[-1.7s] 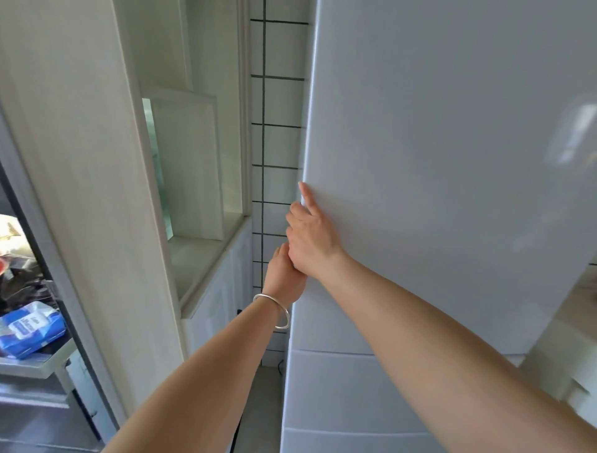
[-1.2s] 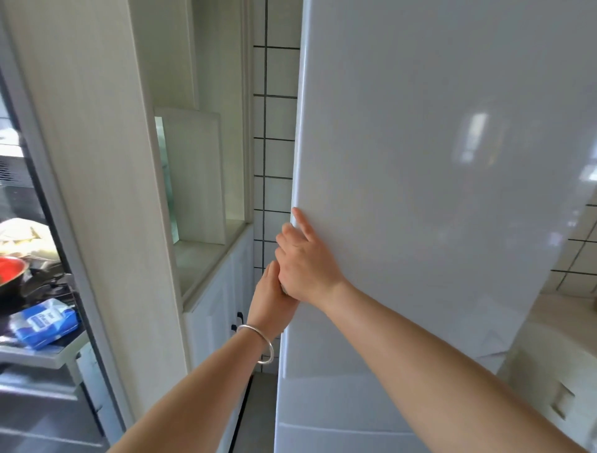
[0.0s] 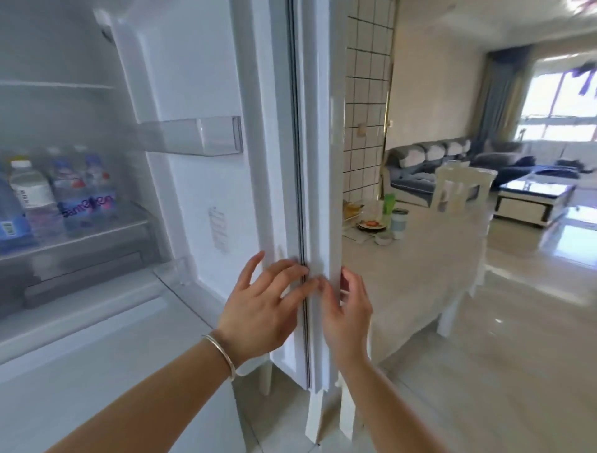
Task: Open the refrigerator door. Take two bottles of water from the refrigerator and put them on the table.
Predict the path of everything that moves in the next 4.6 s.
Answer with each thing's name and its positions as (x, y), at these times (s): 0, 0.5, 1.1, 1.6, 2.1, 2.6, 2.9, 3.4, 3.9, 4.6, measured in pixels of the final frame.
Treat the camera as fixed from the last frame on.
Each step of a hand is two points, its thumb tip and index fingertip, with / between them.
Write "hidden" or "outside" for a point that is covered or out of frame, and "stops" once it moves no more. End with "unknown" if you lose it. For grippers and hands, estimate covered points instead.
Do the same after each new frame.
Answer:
white upper refrigerator door: (247, 177) (276, 170) (296, 172) (250, 178) stops
blue-capped Ganten water bottle: (7, 213) (7, 213) (7, 213) (7, 213) (7, 213) (7, 213) (13, 165) (11, 145) outside (391, 402)
white-capped water bottle with white label: (37, 204) (37, 204) (37, 204) (37, 204) (37, 204) (37, 204) (31, 164) (28, 145) (32, 233) (469, 427)
left hand: (293, 304)/(312, 277) (374, 261)/(395, 229) (382, 257)/(405, 233) (283, 226)/(284, 213) (89, 248)/(89, 238) (65, 215)/(52, 214) (73, 198)/(52, 190) (62, 187)/(41, 182) (73, 252)/(69, 246) (418, 388)/(400, 359)
right hand: (320, 276)/(330, 269) (397, 229)/(393, 228) (409, 225)/(405, 224) (315, 200)/(312, 196) (115, 232)/(114, 232) (75, 220)/(97, 211) (73, 208)/(92, 198) (70, 196)/(82, 181) (84, 263)/(103, 247) (437, 427)/(444, 388)

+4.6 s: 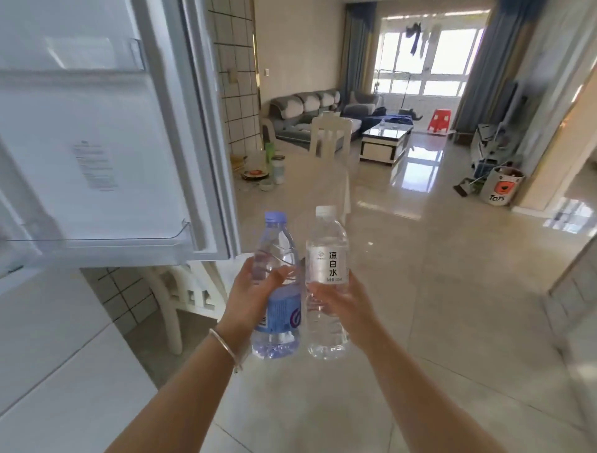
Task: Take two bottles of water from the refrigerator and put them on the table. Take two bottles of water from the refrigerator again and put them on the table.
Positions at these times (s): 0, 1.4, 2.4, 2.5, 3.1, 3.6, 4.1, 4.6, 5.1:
blue-capped Ganten water bottle: (276, 285) (300, 182) (187, 190) (182, 192) (180, 202) (197, 186) (197, 186) hidden hidden
white-capped water bottle with white label: (327, 282) (317, 172) (200, 184) (196, 186) (198, 191) (198, 191) (198, 191) hidden hidden
left hand: (291, 266)/(282, 258) (308, 164)/(296, 176) (196, 189)/(182, 187) (191, 191)/(177, 189) (192, 202)/(175, 202) (203, 188)/(187, 190) (281, 196)/(268, 203) (368, 246)/(374, 268) (409, 345)/(427, 408)
right hand: (309, 289)/(314, 268) (319, 167)/(314, 167) (197, 184)/(201, 180) (193, 187)/(197, 182) (196, 202)/(199, 197) (217, 183)/(215, 180) (282, 189)/(264, 186) (358, 236)/(328, 237) (378, 329)/(326, 330)

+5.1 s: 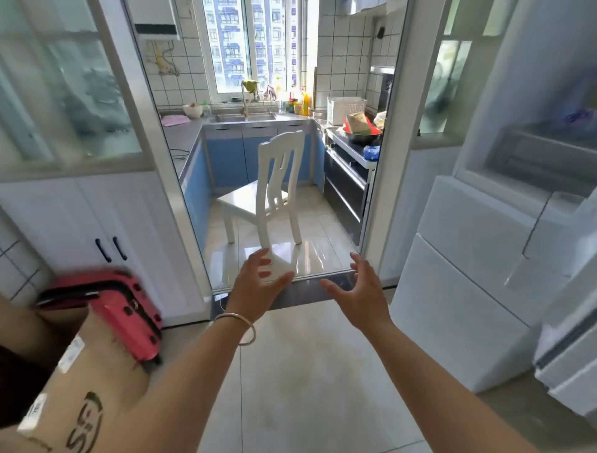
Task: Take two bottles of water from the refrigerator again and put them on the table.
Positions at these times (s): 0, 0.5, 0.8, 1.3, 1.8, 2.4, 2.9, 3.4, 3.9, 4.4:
blue-capped Ganten water bottle: hidden hidden (531, 85) (531, 85) (531, 85) (569, 73) (553, 54) (510, 97) (498, 250) outside
blue-capped Ganten water bottle: hidden hidden (551, 88) (551, 88) (551, 88) (582, 72) (565, 51) (516, 107) (462, 282) outside
left hand: (294, 273)/(270, 249) (326, 169)/(313, 157) (403, 157)/(395, 146) (503, 125)/(507, 116) (579, 89)/(575, 80) (589, 94)/(579, 91) (585, 74)/(581, 67) (527, 103)/(549, 102) (480, 202)/(523, 222) outside
right hand: (321, 280)/(349, 252) (342, 166)/(361, 161) (418, 148)/(440, 147) (517, 117)/(549, 117) (585, 84)/outside (587, 85)/outside (580, 68)/outside (538, 100)/(560, 104) (496, 222)/(509, 224) outside

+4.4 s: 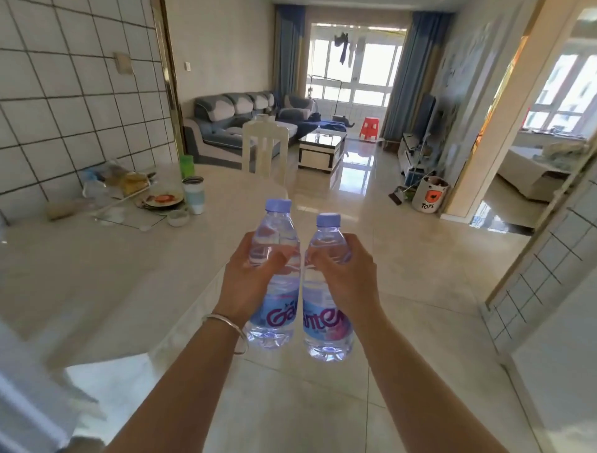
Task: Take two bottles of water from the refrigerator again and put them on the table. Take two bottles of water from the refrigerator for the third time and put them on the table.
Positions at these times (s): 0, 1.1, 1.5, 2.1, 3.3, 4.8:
blue-capped Ganten water bottle: (275, 274) (128, 169) (67, 185) (48, 201) (158, 146) hidden
blue-capped Ganten water bottle: (327, 287) (152, 162) (91, 177) (75, 193) (169, 147) hidden
left hand: (289, 251)/(280, 242) (129, 160)/(118, 163) (75, 189)/(53, 191) (61, 206)/(34, 206) (170, 228)/(145, 233) unknown
right hand: (309, 246)/(322, 239) (136, 154)/(141, 153) (78, 180)/(84, 176) (65, 197)/(71, 190) (169, 209)/(139, 204) unknown

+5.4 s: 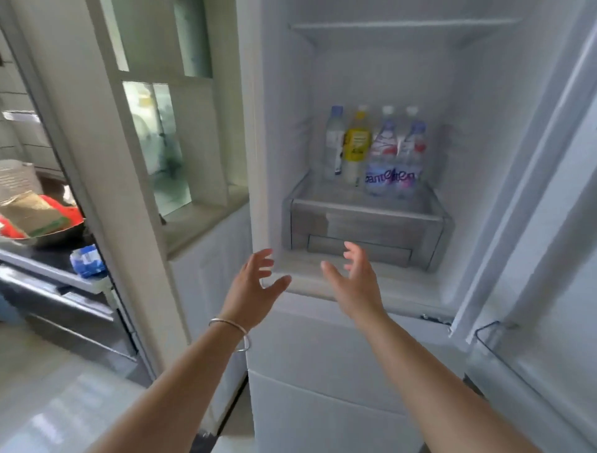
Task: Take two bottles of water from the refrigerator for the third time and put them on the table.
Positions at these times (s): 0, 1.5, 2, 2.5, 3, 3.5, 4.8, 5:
blue-capped Ganten water bottle: (382, 161) (399, 133) (349, 174) (350, 332) hidden hidden outside outside
blue-capped Ganten water bottle: (409, 162) (433, 138) (389, 183) (421, 384) hidden hidden outside outside
left hand: (290, 276)/(274, 249) (414, 146)/(401, 129) (366, 181)/(362, 174) (369, 341)/(382, 327) unknown
right hand: (322, 259)/(343, 238) (417, 140)/(435, 138) (380, 174)/(389, 180) (421, 361)/(438, 368) unknown

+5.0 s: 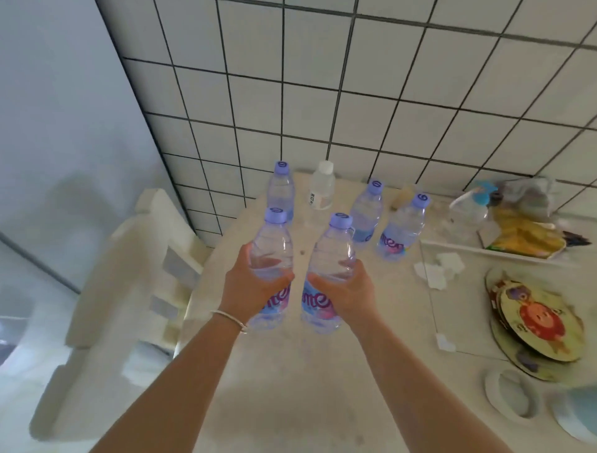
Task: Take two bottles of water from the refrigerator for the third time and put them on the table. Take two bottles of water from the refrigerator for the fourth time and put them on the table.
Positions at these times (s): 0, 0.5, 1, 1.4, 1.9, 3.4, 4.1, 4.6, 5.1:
blue-capped Ganten water bottle: (271, 268) (272, 215) (275, 225) (282, 214) (282, 214) hidden hidden hidden hidden
blue-capped Ganten water bottle: (329, 273) (313, 218) (312, 225) (315, 219) (315, 219) hidden hidden hidden hidden
left hand: (299, 274)/(267, 250) (287, 226)/(265, 208) (293, 239)/(270, 216) (276, 241)/(245, 212) outside unknown
right hand: (307, 276)/(334, 266) (297, 226)/(321, 215) (295, 236)/(323, 218) (300, 248)/(329, 219) outside unknown

